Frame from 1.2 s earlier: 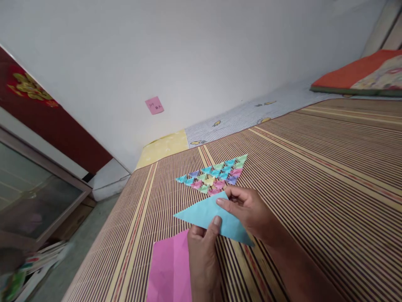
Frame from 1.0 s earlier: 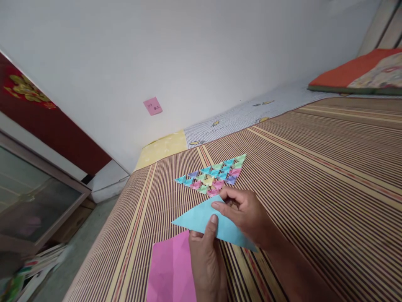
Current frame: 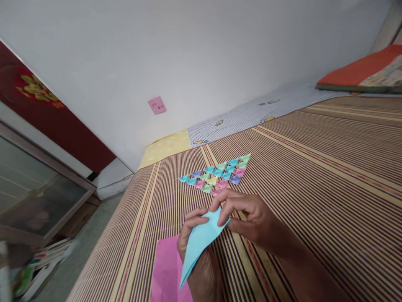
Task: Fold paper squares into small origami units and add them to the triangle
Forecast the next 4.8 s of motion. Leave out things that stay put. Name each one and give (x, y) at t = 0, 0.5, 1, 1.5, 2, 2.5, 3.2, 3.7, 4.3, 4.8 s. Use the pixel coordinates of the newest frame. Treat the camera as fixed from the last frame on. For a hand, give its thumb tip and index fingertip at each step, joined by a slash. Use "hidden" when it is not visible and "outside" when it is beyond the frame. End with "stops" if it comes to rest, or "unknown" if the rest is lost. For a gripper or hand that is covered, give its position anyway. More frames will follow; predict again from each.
light blue origami paper: (202, 237) (220, 218) (219, 221) (195, 216) (193, 216) (196, 212) (200, 215) stops
left hand: (209, 223)/(206, 225) (216, 215)/(214, 209) (217, 217)/(220, 216) (197, 214)/(191, 208) (195, 214)/(192, 205) (205, 214)/(201, 201) (207, 214)/(212, 216) (208, 216)/(211, 220) (210, 212)/(207, 206) (209, 213)/(205, 206)
right hand: (221, 221)/(219, 230) (225, 195)/(227, 200) (223, 196)/(225, 200) (224, 210)/(208, 205) (214, 220)/(208, 225) (214, 210)/(222, 216) (216, 209)/(226, 215) (216, 204)/(223, 213) stops

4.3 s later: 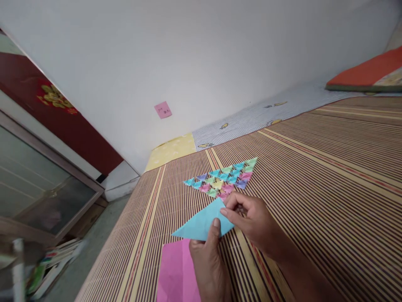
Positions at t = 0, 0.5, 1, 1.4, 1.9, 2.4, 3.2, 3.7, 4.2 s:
left hand: (216, 217)/(213, 210) (215, 218)/(210, 210) (216, 219)/(211, 210) (214, 218)/(211, 215) (213, 220)/(209, 209) (212, 219)/(204, 208) (212, 219)/(204, 209) (214, 219)/(209, 212) (214, 220)/(213, 218)
right hand: (223, 209)/(233, 218) (222, 209)/(233, 217) (220, 213)/(224, 216) (228, 210)/(231, 213) (225, 210)/(227, 212) stops

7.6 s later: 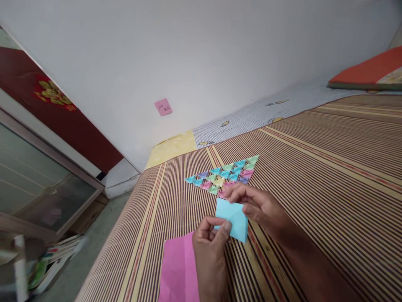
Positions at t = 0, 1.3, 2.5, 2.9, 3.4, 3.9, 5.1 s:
light blue origami paper: (231, 219) (225, 211) (225, 224) (225, 222) (225, 221) (225, 223) (226, 228)
left hand: (228, 221)/(225, 228) (231, 220)/(238, 218) (224, 218)/(224, 219) (221, 217)/(224, 219) (222, 216)/(225, 219) (220, 215)/(226, 217) (227, 218)/(232, 225)
right hand: (241, 204)/(233, 205) (231, 213)/(235, 219) (226, 215)/(228, 217) (225, 215)/(229, 219) (225, 214)/(230, 218) (225, 213)/(230, 219) (223, 214)/(227, 223)

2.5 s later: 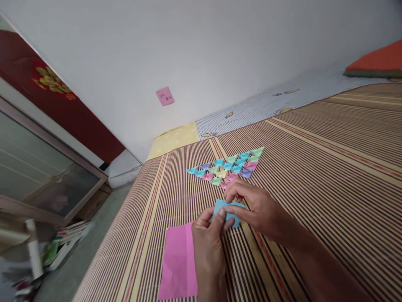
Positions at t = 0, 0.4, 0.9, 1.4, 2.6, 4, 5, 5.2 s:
light blue origami paper: (227, 213) (227, 211) (227, 211) (227, 212) (228, 217) (210, 213) (211, 214) (218, 217)
left hand: (226, 207)/(226, 209) (224, 206)/(226, 209) (224, 206)/(227, 208) (223, 205)/(228, 207) (230, 208)/(235, 214) (207, 206)/(207, 212) (207, 205)/(205, 211) (215, 206)/(213, 212)
right hand: (228, 204)/(231, 207) (227, 205)/(232, 209) (228, 204)/(233, 208) (228, 203)/(232, 208) (226, 203)/(229, 212) (217, 222)/(228, 234) (218, 211)/(229, 224) (219, 214)/(226, 216)

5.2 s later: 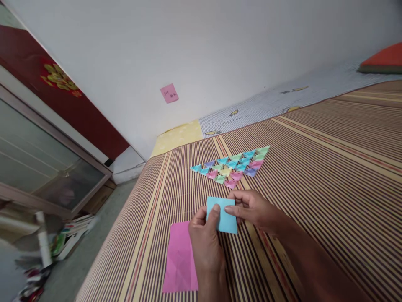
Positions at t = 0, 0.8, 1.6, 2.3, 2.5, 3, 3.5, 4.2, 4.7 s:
light blue origami paper: (222, 215) (235, 224) (239, 197) (240, 223) (229, 216) (226, 214) (214, 208) (221, 212) (233, 208)
left hand: (219, 204)/(217, 209) (234, 209)/(233, 221) (241, 211)/(239, 224) (241, 213)/(239, 215) (229, 207)/(228, 209) (223, 206)/(222, 202) (211, 203)/(211, 202) (220, 205)/(221, 207) (238, 212)/(237, 216)
right hand: (223, 211)/(231, 214) (229, 207)/(232, 211) (241, 180)/(245, 189) (229, 204)/(236, 210) (233, 192)/(235, 204) (229, 197)/(245, 212) (223, 210)/(236, 224) (230, 213)/(224, 202) (231, 193)/(235, 201)

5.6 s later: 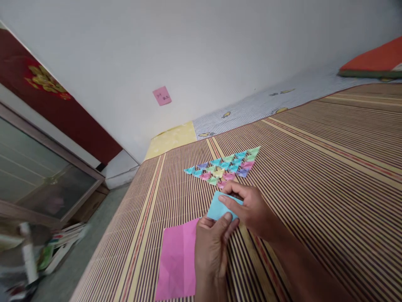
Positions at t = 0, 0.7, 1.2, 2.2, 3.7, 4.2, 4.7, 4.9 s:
light blue origami paper: (224, 208) (220, 207) (221, 209) (218, 208) (216, 208) (214, 205) stops
left hand: (233, 212)/(226, 201) (226, 209)/(223, 200) (227, 210)/(229, 204) (222, 208)/(224, 204) (223, 208)/(222, 202) (221, 210)/(211, 199) (215, 211)/(210, 216) (210, 208)/(209, 211)
right hand: (221, 196)/(225, 203) (228, 193)/(220, 190) (227, 198)/(220, 193) (227, 201)/(222, 193) (232, 207)/(224, 211) stops

